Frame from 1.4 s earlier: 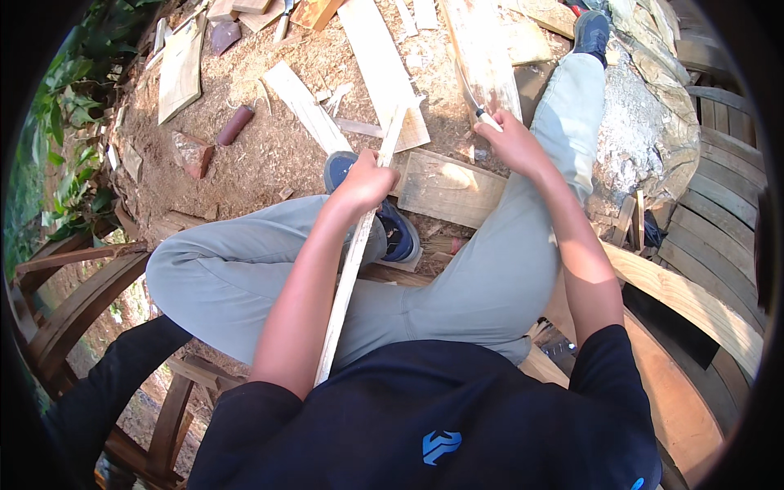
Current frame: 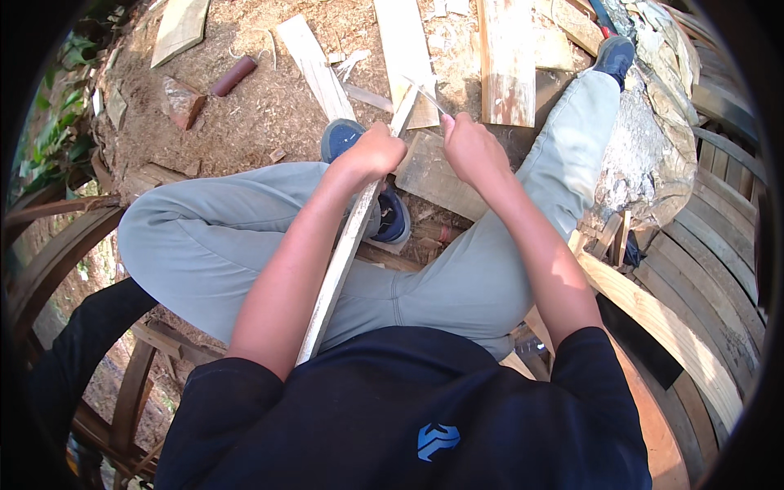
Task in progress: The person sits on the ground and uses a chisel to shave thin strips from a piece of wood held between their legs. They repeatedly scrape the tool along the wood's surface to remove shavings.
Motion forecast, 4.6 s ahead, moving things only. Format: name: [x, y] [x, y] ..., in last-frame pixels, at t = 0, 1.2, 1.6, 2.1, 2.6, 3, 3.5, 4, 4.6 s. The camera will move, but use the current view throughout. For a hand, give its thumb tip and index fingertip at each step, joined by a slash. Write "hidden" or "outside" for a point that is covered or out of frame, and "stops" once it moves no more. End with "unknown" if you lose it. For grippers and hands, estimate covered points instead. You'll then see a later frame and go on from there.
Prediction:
long pale wooden slat: [354, 227] [348, 211] [358, 213] [359, 231] [352, 229] [357, 218] [363, 241] [353, 272] [352, 270]
small curved knife with pale handle: [439, 108] [423, 95] [442, 102] [465, 106] [433, 116] [429, 111] [472, 122] [450, 165] [453, 153]
left hand: [396, 152]/[388, 141] [386, 145]/[384, 136] [406, 155]/[399, 133] [401, 160]/[405, 136] [394, 166]/[392, 149] [397, 158]/[394, 145] [411, 179]/[408, 156] [396, 220]/[394, 194] [401, 213]/[381, 181]
right hand: [448, 118]/[461, 134] [429, 103]/[440, 117] [451, 111]/[458, 121] [469, 108]/[483, 117] [440, 120]/[450, 135] [435, 115]/[449, 130] [472, 127]/[482, 143] [458, 176]/[468, 186] [458, 163]/[473, 175]

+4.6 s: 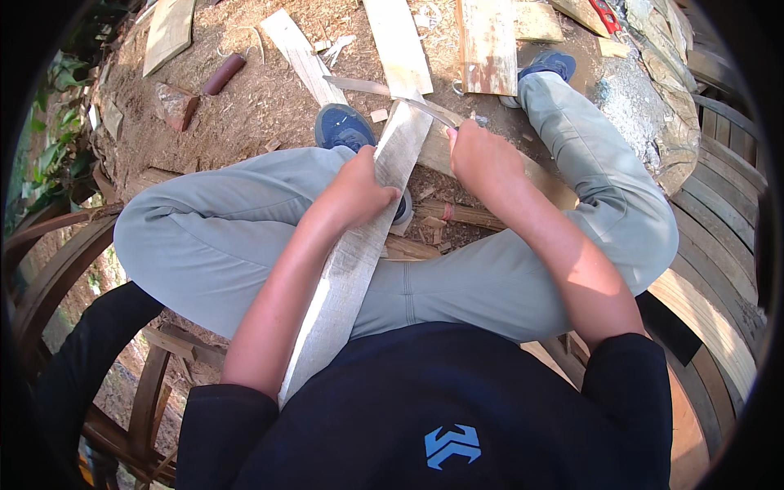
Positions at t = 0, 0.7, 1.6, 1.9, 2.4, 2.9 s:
long pale wooden slat: [353, 251] [357, 245] [356, 237] [343, 202] [307, 205] [319, 201]
small curved knife with pale handle: [446, 124] [442, 112] [471, 71] [485, 39] [422, 37] [407, 4]
left hand: [398, 188]/[376, 159] [402, 176]/[380, 147] [395, 182]/[385, 157] [373, 164]/[375, 147] [334, 142]/[335, 120] [341, 141]/[342, 115]
right hand: [451, 133]/[469, 145] [445, 126]/[462, 137] [469, 85]/[467, 88] [486, 61]/[504, 60] [428, 54]/[445, 46] [464, 49]/[514, 38]

